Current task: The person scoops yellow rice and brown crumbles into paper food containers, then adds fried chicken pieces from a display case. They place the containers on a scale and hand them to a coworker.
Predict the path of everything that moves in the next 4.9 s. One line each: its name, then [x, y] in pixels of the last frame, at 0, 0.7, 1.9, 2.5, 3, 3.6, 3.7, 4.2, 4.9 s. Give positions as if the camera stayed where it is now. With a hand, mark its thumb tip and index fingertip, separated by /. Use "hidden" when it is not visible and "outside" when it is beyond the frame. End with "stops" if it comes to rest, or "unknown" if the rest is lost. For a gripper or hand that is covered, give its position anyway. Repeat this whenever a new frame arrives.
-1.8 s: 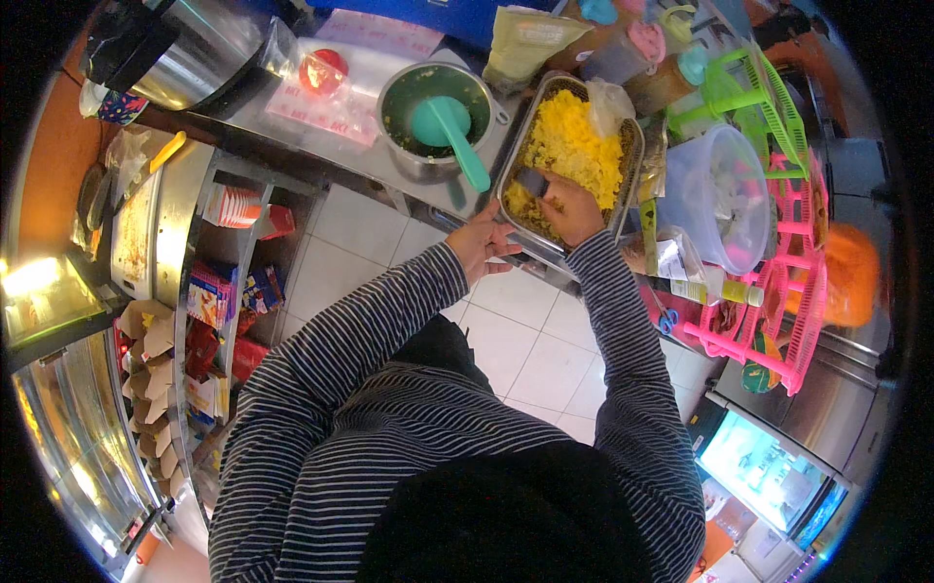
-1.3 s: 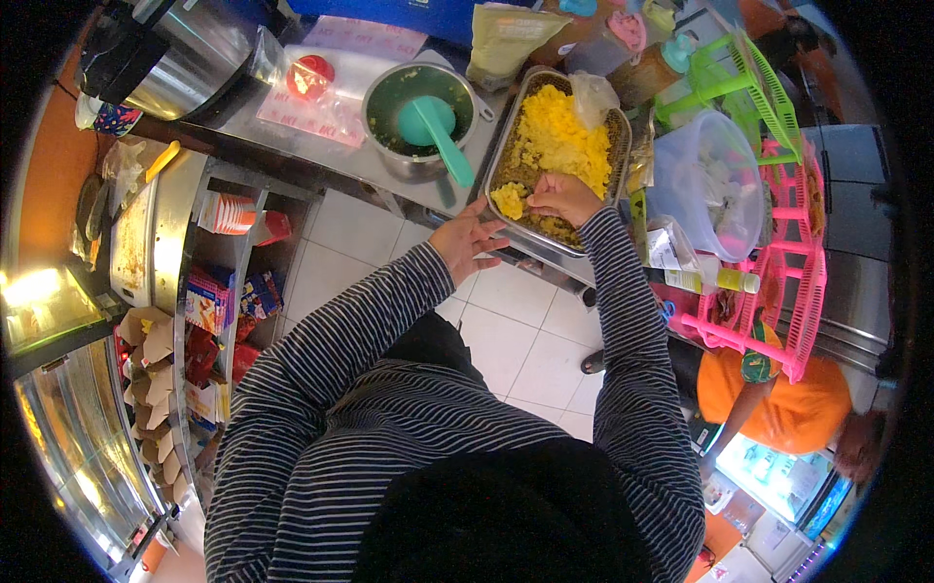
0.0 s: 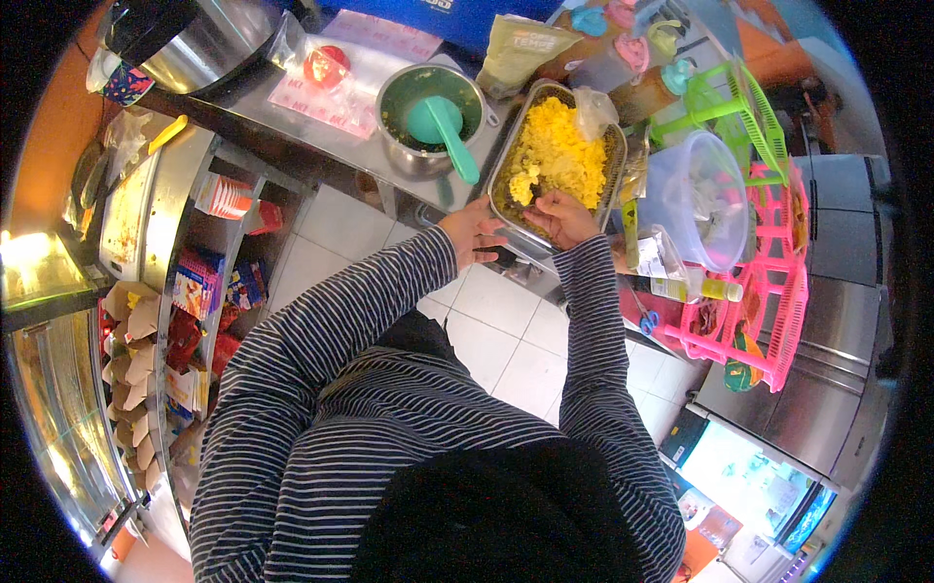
small dark serving scoop: [525, 189] [575, 191] [541, 185] [431, 221] [222, 335] [113, 371] [107, 366] [127, 382] [111, 363]
left hand: [490, 219]/[484, 199] [389, 206]/[410, 200] [494, 199]/[496, 203] [356, 248]/[382, 240] [246, 387]/[249, 372] [260, 423]/[263, 412] [281, 425]/[284, 416] [312, 442]/[317, 436] [321, 438]/[325, 433]
right hand: [540, 198]/[542, 204] [591, 206]/[592, 208] [560, 193]/[560, 197] [458, 227]/[455, 221] [221, 327]/[223, 328] [110, 366]/[113, 364] [104, 363]/[107, 361] [126, 377]/[125, 373] [111, 362]/[112, 356]

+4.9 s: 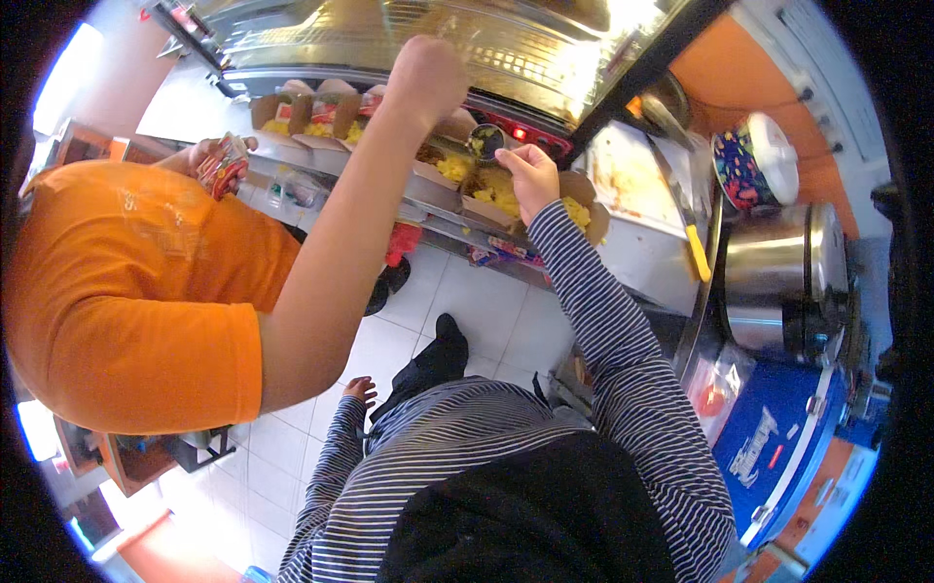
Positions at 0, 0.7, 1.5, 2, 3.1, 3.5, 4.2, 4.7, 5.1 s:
small dark serving scoop: [486, 143] [667, 403] [628, 545] [628, 545] hidden hidden hidden hidden hidden
left hand: [365, 378]/[368, 377] [401, 357]/[403, 355] [558, 478]/[558, 469] [454, 418]/[452, 408] [523, 306]/[514, 307] [508, 349]/[502, 350] [493, 409]/[490, 411] [525, 430]/[523, 430] [526, 433]/[525, 433]
right hand: [498, 155]/[507, 162] [672, 428]/[667, 426] [631, 534]/[622, 527] [560, 483]/[544, 477] [796, 444]/[814, 428] [852, 356]/[864, 334] unknown

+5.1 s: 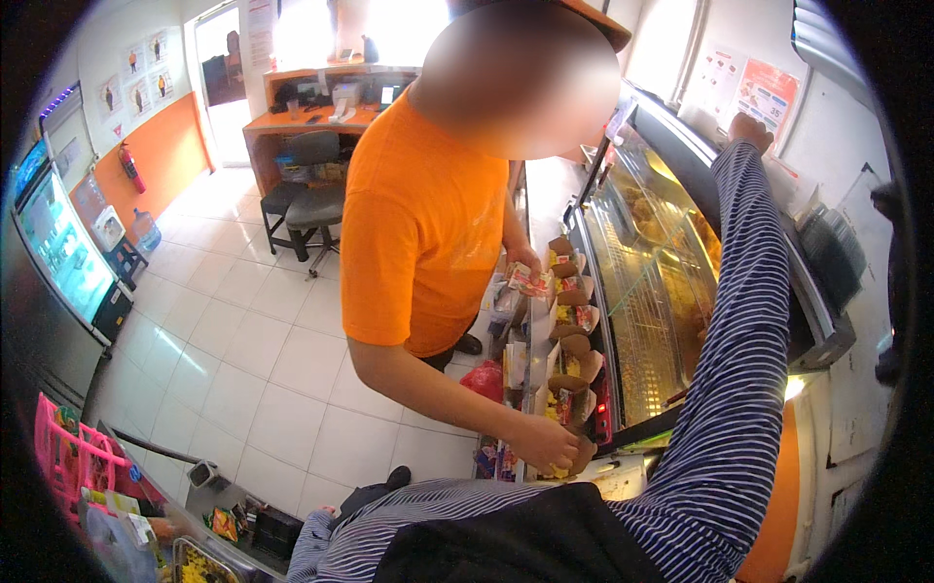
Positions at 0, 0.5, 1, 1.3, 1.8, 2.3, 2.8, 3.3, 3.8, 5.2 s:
clear plastic glove: hidden hidden hidden [474, 370] [446, 381] [414, 327] [407, 269] [461, 233] [501, 211] [536, 190]
left hand: [333, 506]/[331, 506] [333, 509]/[331, 510] [351, 444]/[354, 442] [453, 390]/[466, 361] [439, 341]/[453, 334] [379, 291]/[398, 296] [379, 243]/[388, 246] [447, 206]/[441, 205] [503, 201]/[502, 190] [513, 178]/[515, 177]
right hand: [742, 123]/[744, 124] [757, 98]/[760, 99] [756, 63]/[751, 56] [518, 339]/[521, 345] [490, 416]/[499, 402] [428, 352]/[429, 362] [413, 284]/[420, 303] [486, 195]/[502, 193] [504, 210]/[511, 217] [536, 195]/[545, 207]

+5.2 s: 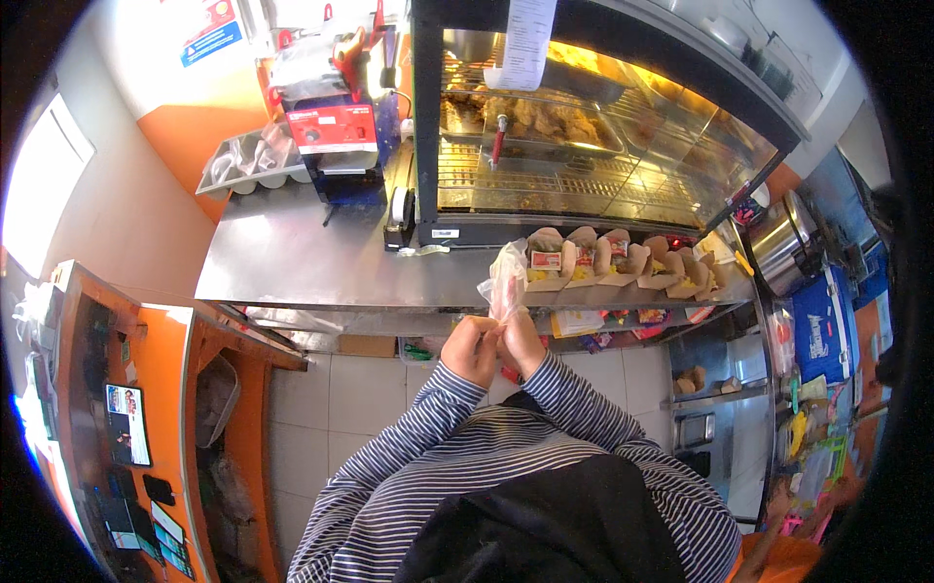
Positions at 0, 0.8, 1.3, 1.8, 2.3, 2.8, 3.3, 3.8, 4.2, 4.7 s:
sliding glass door with red handle: [537, 131] [537, 131] [537, 131] [543, 149] [646, 170] stops
white digital kitchen scale: hidden hidden hidden hidden hidden [360, 279] [371, 277] [365, 274] [372, 276] [382, 271]
small flat metal utensil: [422, 251] [422, 251] [422, 251] [422, 251] [422, 251] [404, 249] [387, 248] [372, 247] [341, 216] [341, 216]
left hand: [498, 331]/[496, 327] [488, 371]/[485, 364] [459, 274]/[455, 271] [515, 182]/[507, 145] [471, 262]/[466, 263] [407, 303]/[414, 313] [395, 312]/[399, 319] [388, 312]/[390, 322] [399, 317]/[402, 326] [402, 319]/[403, 328]
right hand: [506, 286]/[498, 272] outside outside unknown

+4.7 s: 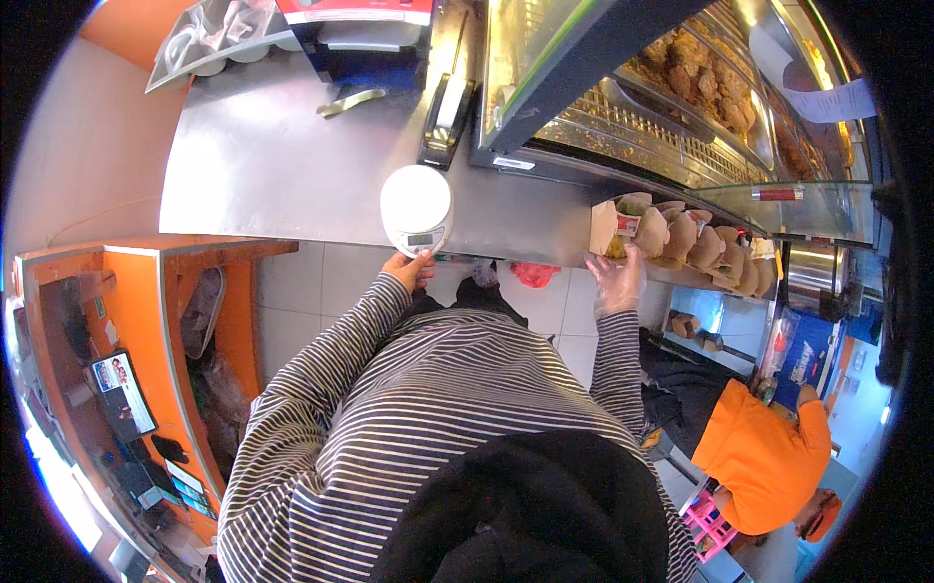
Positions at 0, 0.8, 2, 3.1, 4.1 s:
brown paper food container: [619, 229] [605, 233] [422, 192] stops
left hand: [430, 252]/[427, 256] [402, 275]/[402, 278] [393, 192]/[377, 185] [395, 187]/[383, 168] [545, 244]/[547, 244]
right hand: [634, 245]/[618, 244] [628, 258]/[624, 248] [464, 264]/[461, 248] [599, 195]/[601, 191] [661, 272]/[677, 246]

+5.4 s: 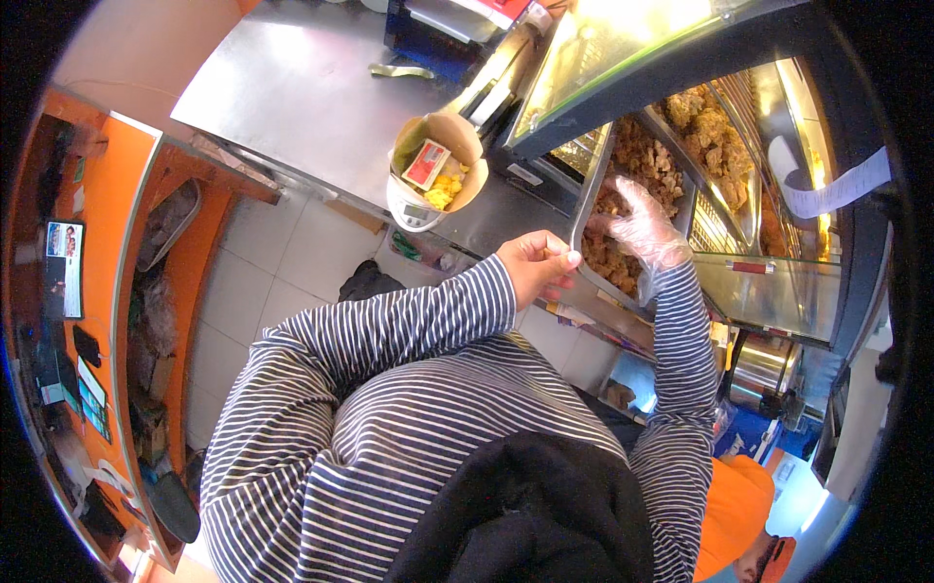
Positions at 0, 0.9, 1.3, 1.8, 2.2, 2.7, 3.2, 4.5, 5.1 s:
metal tray of fried chicken bites: [630, 211] [619, 214] [612, 231] [651, 175] stops
handful of fried chicken pieces: hidden [669, 203] [516, 134] [682, 246] [645, 278] [631, 284] [613, 288] [567, 275] [553, 261]
left hand: [577, 257]/[570, 262] [587, 262]/[585, 268] [599, 263]/[595, 267] [542, 256]/[538, 256] [428, 225]/[424, 233] [424, 228]/[419, 230] [418, 228]/[416, 232] [413, 255]/[414, 254] [380, 239]/[386, 241]
right hand: [596, 221]/[605, 186] [637, 199]/[647, 183] [501, 127]/[496, 115] [696, 241]/[678, 219] [664, 279]/[646, 255] [650, 279]/[630, 263] [627, 284]/[611, 263] [585, 264]/[569, 249] [567, 246]/[554, 230]

